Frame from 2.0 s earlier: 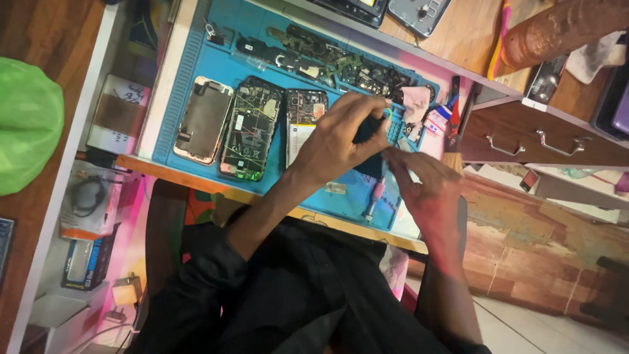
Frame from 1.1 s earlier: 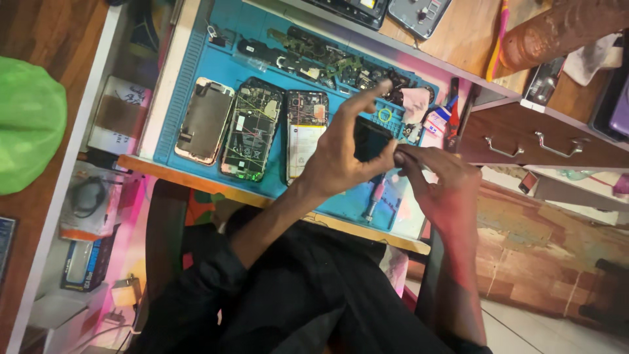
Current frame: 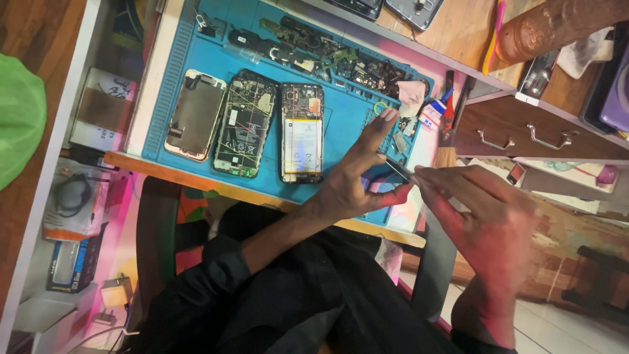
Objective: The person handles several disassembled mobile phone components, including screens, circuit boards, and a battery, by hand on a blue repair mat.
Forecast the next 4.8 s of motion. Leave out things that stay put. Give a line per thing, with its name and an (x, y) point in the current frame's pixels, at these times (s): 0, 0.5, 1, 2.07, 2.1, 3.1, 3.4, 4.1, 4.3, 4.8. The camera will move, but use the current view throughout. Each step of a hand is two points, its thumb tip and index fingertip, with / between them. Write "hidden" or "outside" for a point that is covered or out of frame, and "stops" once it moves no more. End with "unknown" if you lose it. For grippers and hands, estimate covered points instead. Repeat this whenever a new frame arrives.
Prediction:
black smartphone: (385, 172) (382, 168) (402, 156) (396, 222) (395, 224) (373, 262) (365, 255) (347, 229) (345, 234) (345, 241)
left hand: (408, 192)/(385, 163) (413, 195)/(392, 130) (408, 163)/(422, 132) (404, 194)/(430, 174) (404, 197)/(429, 175) (387, 218)/(408, 233) (377, 202)/(403, 173) (339, 191)/(338, 165) (332, 183)/(322, 173) (329, 185)/(326, 187)
right hand: (422, 182)/(425, 167) (405, 166)/(402, 153) (437, 140)/(434, 130) (440, 187)/(437, 170) (440, 189)/(436, 173) (418, 222)/(409, 207) (414, 207)/(408, 180) (381, 188)/(357, 176) (377, 182)/(355, 176) (364, 173)/(364, 186)

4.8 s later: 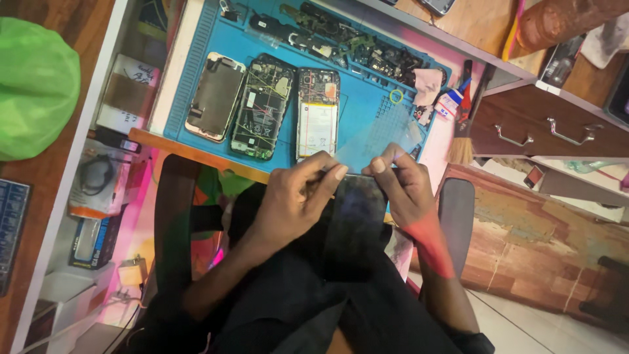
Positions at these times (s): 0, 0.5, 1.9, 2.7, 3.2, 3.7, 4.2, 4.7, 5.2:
black smartphone: (356, 228) (362, 230) (365, 229) (364, 230) (366, 232) (361, 220) (382, 185) (370, 139) (362, 118)
clear plastic sheet: (378, 141) (390, 148) (370, 137) (362, 143) (328, 151) (320, 164) (336, 247) (390, 202) (366, 216)
left hand: (342, 171)/(339, 174) (356, 179)/(351, 182) (362, 188)/(354, 196) (357, 185)/(351, 190) (357, 191)/(355, 187) (351, 208)/(341, 203) (323, 118)/(378, 153) (339, 96)/(378, 97) (329, 83)/(383, 79)
right hand: (377, 163)/(376, 176) (384, 158)/(388, 170) (382, 168)/(387, 171) (372, 169)/(376, 167) (374, 172)/(369, 171) (378, 187)/(376, 146) (369, 186)/(355, 143) (380, 157)/(402, 118) (425, 181)/(388, 172)

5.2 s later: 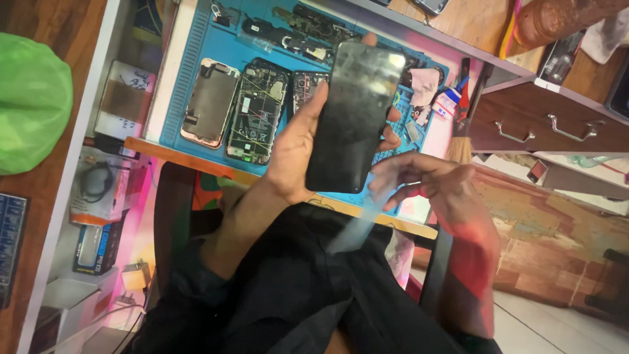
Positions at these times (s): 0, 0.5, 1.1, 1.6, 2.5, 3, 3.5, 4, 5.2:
black smartphone: (354, 118) (344, 120) (339, 121) (336, 119) (320, 123) (312, 108) (308, 101) (306, 99) (321, 112)
clear plastic sheet: (362, 216) (384, 204) (393, 216) (381, 212) (368, 234) (364, 224) (371, 232) (370, 233) (370, 211)
left hand: (319, 83)/(374, 78) (293, 84)/(363, 77) (288, 79)/(336, 52) (288, 80)/(335, 53) (264, 80)/(316, 56) (250, 80)/(286, 40) (249, 90)/(307, 62) (243, 99)/(269, 53) (297, 92)/(291, 44)
right hand: (420, 180)/(383, 171) (381, 183)/(374, 182) (372, 180)/(371, 178) (371, 178)/(372, 174) (366, 192)/(365, 186) (374, 186)/(371, 182) (376, 187)/(371, 185) (370, 185)/(365, 184) (350, 183)/(353, 163)

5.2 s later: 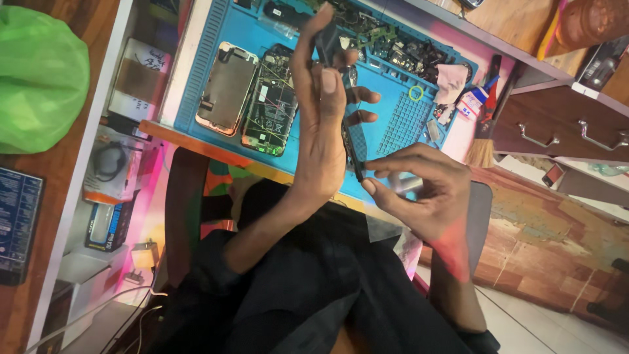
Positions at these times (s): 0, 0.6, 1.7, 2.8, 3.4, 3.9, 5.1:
black smartphone: (344, 108) (348, 105) (357, 100) (345, 93) (345, 112) (344, 118) (348, 110)
clear plastic sheet: (387, 214) (391, 209) (390, 201) (416, 214) (405, 214) (414, 215) (391, 225)
left hand: (322, 87)/(317, 33) (383, 136)/(318, 35) (393, 153)/(312, 30) (387, 147)/(292, 31) (375, 178)/(286, 15) (360, 198)/(285, 16) (295, 63)/(374, 59)
right hand: (368, 184)/(372, 163) (389, 175)/(397, 156) (403, 164)/(412, 156) (418, 175)/(412, 139) (402, 159)/(404, 133) (401, 166)/(399, 142) (397, 192)/(400, 182)

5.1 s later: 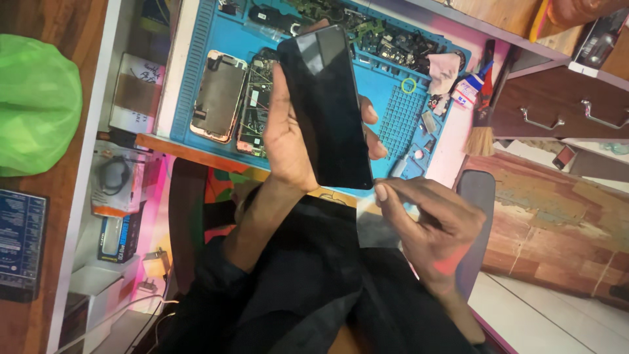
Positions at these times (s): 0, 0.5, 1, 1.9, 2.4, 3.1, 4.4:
black smartphone: (328, 108) (339, 120) (341, 123) (334, 120) (330, 128) stops
clear plastic sheet: (378, 220) (387, 212) (388, 226) (382, 223) (377, 225) (384, 221) (377, 202)
left hand: (272, 66)/(350, 56) (284, 78)/(368, 93) (288, 72)/(346, 56) (279, 66)/(338, 51) (278, 74)/(335, 50) (272, 74)/(325, 55) (272, 75)/(327, 50)
right hand: (383, 187)/(385, 177) (390, 184)/(389, 176) (387, 179)/(383, 177) (379, 177)/(378, 170) (370, 185)/(368, 180) (370, 174)/(366, 170) (373, 168)/(370, 163)

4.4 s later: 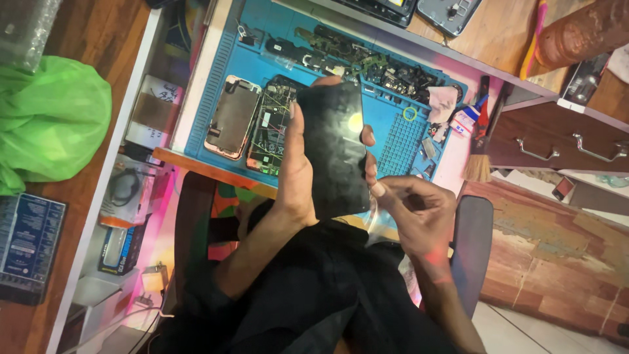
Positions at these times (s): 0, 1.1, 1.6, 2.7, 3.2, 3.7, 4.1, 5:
black smartphone: (335, 150) (331, 151) (334, 150) (329, 138) (337, 143) (342, 147) stops
clear plastic sheet: (381, 221) (381, 226) (381, 239) (373, 237) (371, 226) (372, 241) (376, 239) (376, 232)
left hand: (289, 104)/(338, 83) (283, 103)/(340, 89) (285, 101)/(335, 85) (274, 92)/(328, 70) (291, 93)/(340, 77) (296, 95)/(351, 79) stops
right hand: (377, 188)/(374, 183) (379, 188)/(380, 183) (376, 198)/(377, 190) (365, 216)/(364, 212) (378, 205)/(375, 198) (380, 194)/(378, 183) (383, 193)/(380, 183) (386, 192)/(379, 190)

